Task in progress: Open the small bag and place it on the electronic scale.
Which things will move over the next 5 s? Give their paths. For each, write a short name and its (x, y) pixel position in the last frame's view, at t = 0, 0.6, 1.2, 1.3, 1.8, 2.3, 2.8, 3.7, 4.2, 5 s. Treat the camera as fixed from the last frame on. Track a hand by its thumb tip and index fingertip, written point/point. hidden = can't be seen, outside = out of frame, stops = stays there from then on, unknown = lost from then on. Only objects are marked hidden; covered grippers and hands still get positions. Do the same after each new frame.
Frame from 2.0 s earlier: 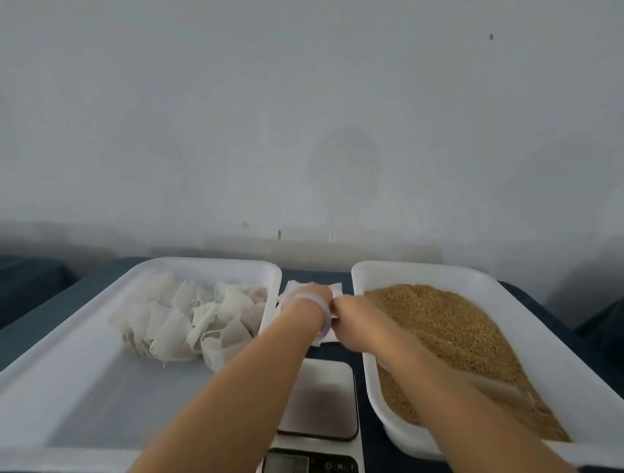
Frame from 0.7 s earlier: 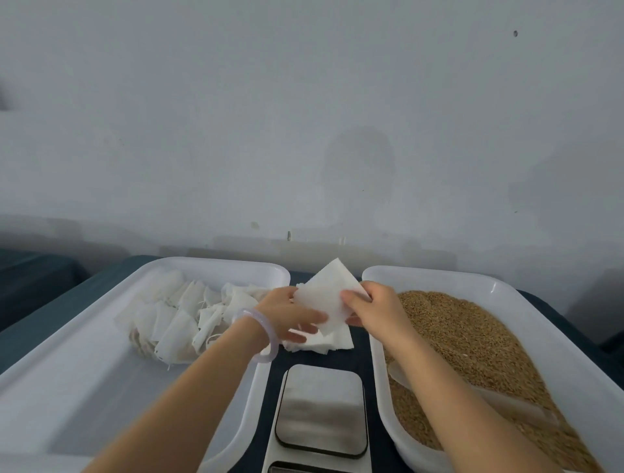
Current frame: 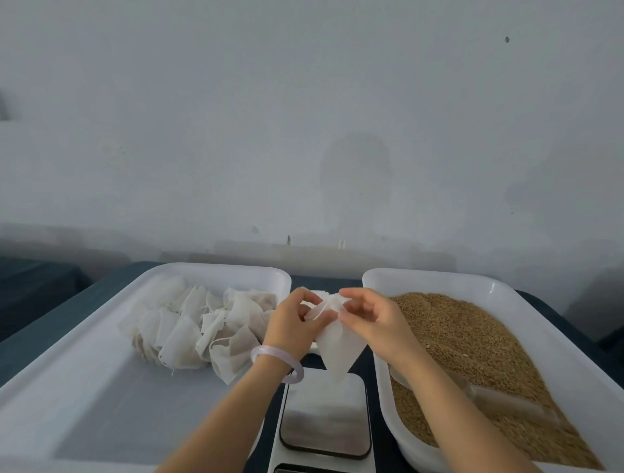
small white drawstring bag: (337, 336) (339, 332) (350, 334) (349, 333) (344, 358) (348, 387) (363, 384) (362, 343) (379, 337) (426, 345)
clear plastic scoop: (472, 393) (472, 393) (472, 393) (472, 393) (472, 393) (472, 393) (472, 393) (460, 363) (471, 371) (541, 342)
left hand: (333, 308)/(322, 304) (342, 327)/(340, 334) (352, 331)/(346, 343) (347, 328)/(349, 343) (370, 371)/(368, 371) (377, 398)/(380, 384) (385, 412)/(388, 389) (389, 360)/(368, 331) (407, 357)/(385, 328) (456, 365)/(430, 334)
right hand: (336, 310)/(337, 291) (350, 320)/(352, 306) (362, 321)/(369, 334) (365, 317)/(368, 330) (356, 337)/(363, 358) (358, 359)/(356, 380) (418, 357)/(407, 348) (475, 359)/(456, 344) (492, 372)/(479, 353) (571, 342)/(559, 324)

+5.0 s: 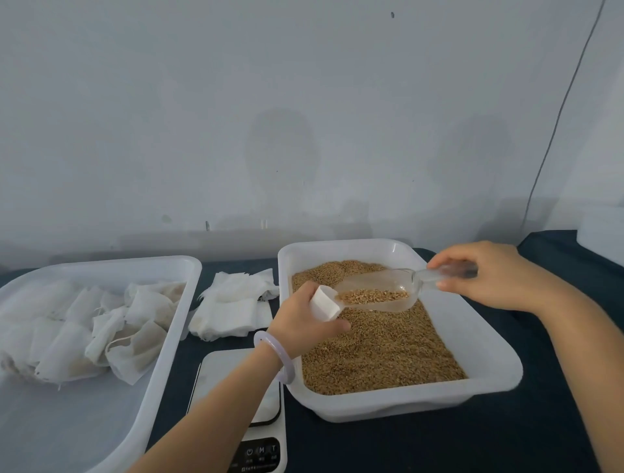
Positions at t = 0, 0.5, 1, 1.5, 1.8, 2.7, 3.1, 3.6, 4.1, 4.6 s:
small white drawstring bag: (325, 307) (337, 318) (334, 318) (319, 309) (322, 311) (326, 312) (328, 316) (326, 318) (301, 314) (311, 313)
clear plastic scoop: (402, 286) (394, 276) (385, 273) (409, 273) (400, 327) (396, 282) (384, 271) (384, 270) (397, 320) (385, 330)
left hand: (350, 320)/(329, 296) (366, 335)/(341, 305) (360, 326)/(333, 303) (336, 314)/(321, 300) (341, 317)/(325, 300) (345, 319)/(329, 301) (349, 325)/(329, 306) (348, 323)/(328, 305) (320, 289)/(326, 307) (329, 298)/(325, 305)
right hand: (432, 282)/(423, 269) (413, 261)/(399, 245) (404, 255)/(387, 239) (433, 270)/(424, 254) (411, 309)/(398, 294) (423, 282)/(413, 266) (402, 253)/(387, 239) (401, 252)/(384, 237) (408, 304)/(398, 289) (402, 326)/(398, 313)

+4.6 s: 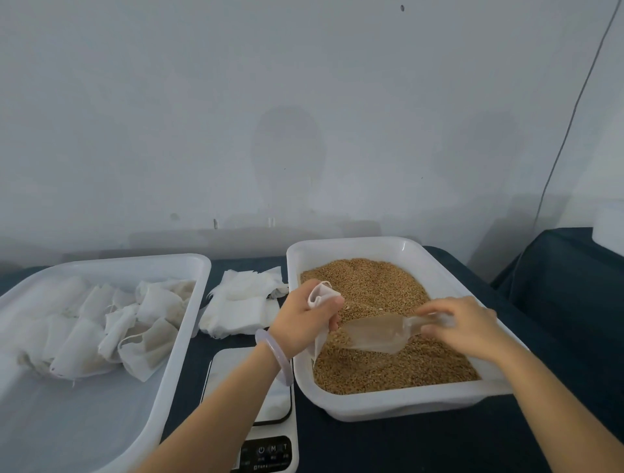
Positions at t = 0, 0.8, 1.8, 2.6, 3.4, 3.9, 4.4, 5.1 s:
small white drawstring bag: (322, 312) (339, 315) (315, 310) (238, 343) (245, 370) stops
clear plastic scoop: (398, 330) (404, 276) (409, 335) (417, 344) stops
left hand: (341, 297)/(336, 304) (366, 323)/(342, 303) (331, 289)/(329, 299) (254, 356)/(250, 304) (250, 369)/(236, 359) (239, 365)/(229, 368) (239, 366)/(232, 353) (241, 365)/(236, 355)
right hand: (414, 326)/(410, 312) (426, 257)/(416, 246) (432, 331)/(427, 317) (238, 357)/(261, 354) (244, 377)/(254, 369) (256, 360)/(265, 365) (245, 378)/(249, 349) (236, 382)/(246, 347)

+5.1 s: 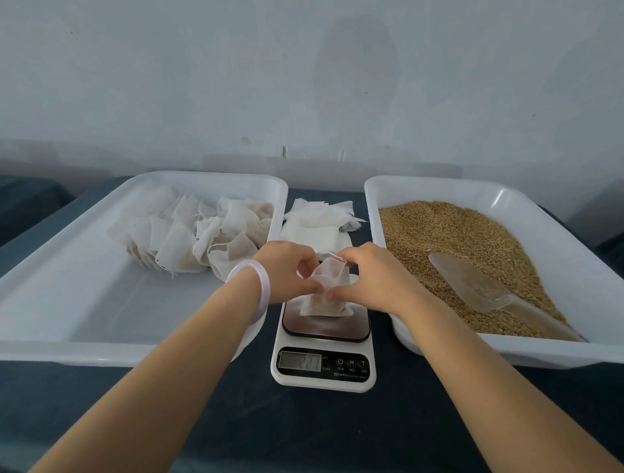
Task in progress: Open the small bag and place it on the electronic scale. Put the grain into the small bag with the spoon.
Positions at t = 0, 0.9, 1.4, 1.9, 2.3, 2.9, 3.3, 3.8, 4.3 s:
small white drawstring bag: (328, 289) (329, 289) (324, 285) (363, 243) (401, 254) (447, 230) (423, 231) (428, 240) (429, 242)
clear plastic scoop: (499, 297) (499, 297) (499, 297) (499, 297) (499, 297) (486, 297) (485, 285) (475, 295) (516, 293)
left hand: (323, 284)/(318, 275) (325, 284)/(319, 276) (310, 272)/(316, 260) (384, 294)/(399, 246) (410, 301)/(413, 285) (442, 259)/(445, 242) (424, 253)/(423, 240) (422, 259)/(420, 247) (420, 260)/(419, 250)
right hand: (320, 298)/(328, 269) (319, 298)/(323, 264) (323, 291)/(325, 255) (367, 246)/(367, 222) (420, 263)/(425, 236) (495, 300)/(496, 280) (504, 288)/(483, 264) (490, 287)/(460, 262) (532, 287)/(502, 265)

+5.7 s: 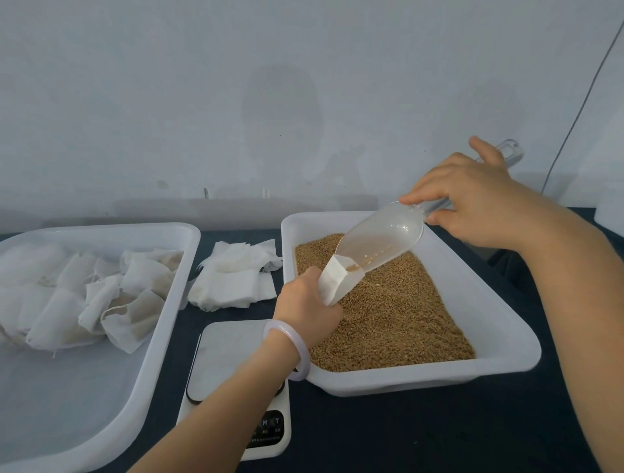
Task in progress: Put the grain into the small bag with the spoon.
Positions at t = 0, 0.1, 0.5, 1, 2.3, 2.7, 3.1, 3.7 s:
small white drawstring bag: (337, 282) (337, 282) (331, 278) (272, 271) (240, 332) (242, 334) (241, 333) (242, 329)
clear plastic scoop: (414, 216) (414, 217) (425, 241) (389, 321) stops
left hand: (331, 301)/(325, 287) (333, 301)/(327, 286) (334, 295)/(326, 283) (288, 260)/(298, 271) (233, 330)/(220, 334) (236, 329)/(227, 336) (232, 335)/(232, 328) (232, 332)/(232, 325)
right hand: (423, 208)/(395, 193) (422, 208)/(394, 193) (438, 260)/(420, 234) (351, 303)/(347, 273) (248, 329)/(260, 333) (249, 332)/(256, 329) (244, 337)/(251, 324) (236, 345)/(258, 323)

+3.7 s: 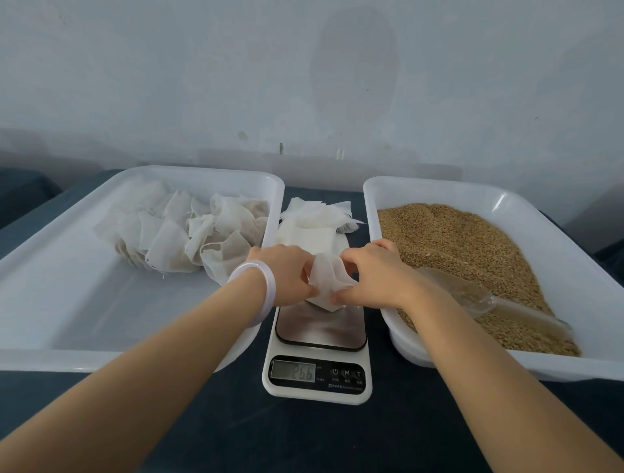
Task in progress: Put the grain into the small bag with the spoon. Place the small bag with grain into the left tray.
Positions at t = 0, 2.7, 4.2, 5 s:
small white drawstring bag: (330, 282) hidden (41, 325) (41, 325)
left hand: (319, 283)/(318, 277) (12, 327)/(22, 324) (235, 239)/(225, 249) (309, 240)/(304, 248)
right hand: (324, 296)/(347, 279) (62, 336)/(62, 337) (265, 202)/(265, 213) (336, 222)/(339, 231)

